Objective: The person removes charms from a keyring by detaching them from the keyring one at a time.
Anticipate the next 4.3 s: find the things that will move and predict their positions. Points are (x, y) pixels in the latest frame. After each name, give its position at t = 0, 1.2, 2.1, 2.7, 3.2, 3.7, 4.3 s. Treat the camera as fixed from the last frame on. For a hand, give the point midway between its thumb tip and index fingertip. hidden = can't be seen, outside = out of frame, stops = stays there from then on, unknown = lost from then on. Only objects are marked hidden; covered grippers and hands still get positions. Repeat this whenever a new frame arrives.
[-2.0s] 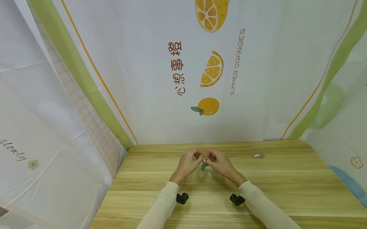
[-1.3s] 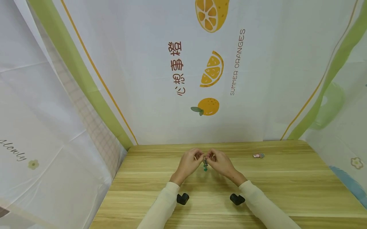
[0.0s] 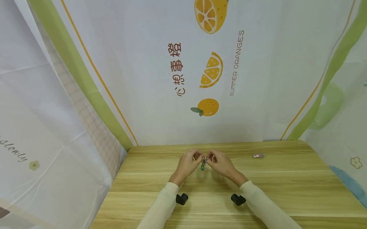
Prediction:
blue charm keychain: (204, 163) (207, 162) (220, 159) (234, 158) (243, 161) (250, 163) (257, 163)
right hand: (204, 160) (205, 160) (220, 153) (234, 152) (244, 152) (251, 155) (260, 156)

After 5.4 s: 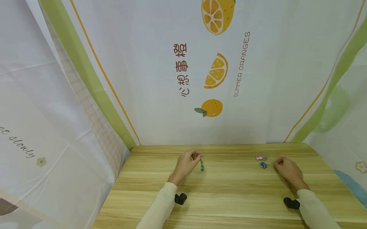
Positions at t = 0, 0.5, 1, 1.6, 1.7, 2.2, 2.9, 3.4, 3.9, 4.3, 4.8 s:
green charm keychain: (202, 169) (202, 169) (203, 167) (205, 166) (206, 167) (205, 168) (209, 166) stops
left hand: (199, 156) (199, 156) (201, 156) (203, 155) (203, 155) (203, 155) (203, 155) (206, 158) stops
right hand: (274, 163) (274, 164) (255, 159) (214, 159) (209, 159) (204, 160) (207, 160) stops

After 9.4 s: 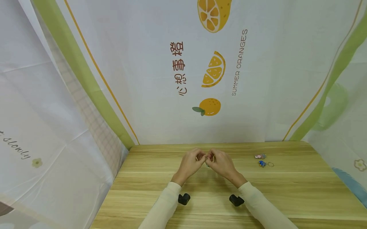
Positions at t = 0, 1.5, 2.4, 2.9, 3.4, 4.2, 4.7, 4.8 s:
green charm keychain: (208, 165) (209, 166) (209, 164) (210, 165) (211, 163) (214, 162) (222, 159) (223, 157)
metal key on keyring: hidden (207, 163) (207, 162) (207, 162) (205, 162) (203, 159) (200, 158) (199, 157)
left hand: (204, 157) (205, 157) (205, 156) (205, 156) (202, 154) (201, 153) (197, 152) (196, 152)
right hand: (206, 160) (206, 159) (207, 159) (207, 159) (207, 157) (213, 154) (221, 151) (222, 150)

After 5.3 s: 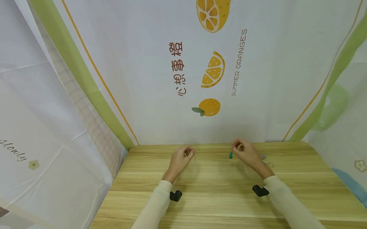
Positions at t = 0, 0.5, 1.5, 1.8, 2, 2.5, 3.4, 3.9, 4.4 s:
green charm keychain: (231, 155) (238, 153) (246, 152) (247, 152) (248, 153) (250, 154) (255, 154) stops
metal key on keyring: (195, 158) (191, 156) (187, 158) (187, 159) (186, 160) (185, 163) (182, 166) stops
left hand: (192, 152) (188, 150) (183, 153) (182, 154) (181, 155) (180, 158) (176, 162) (175, 164) (174, 165)
right hand: (230, 147) (238, 146) (247, 144) (248, 144) (249, 145) (250, 146) (259, 146) (264, 149) (268, 152)

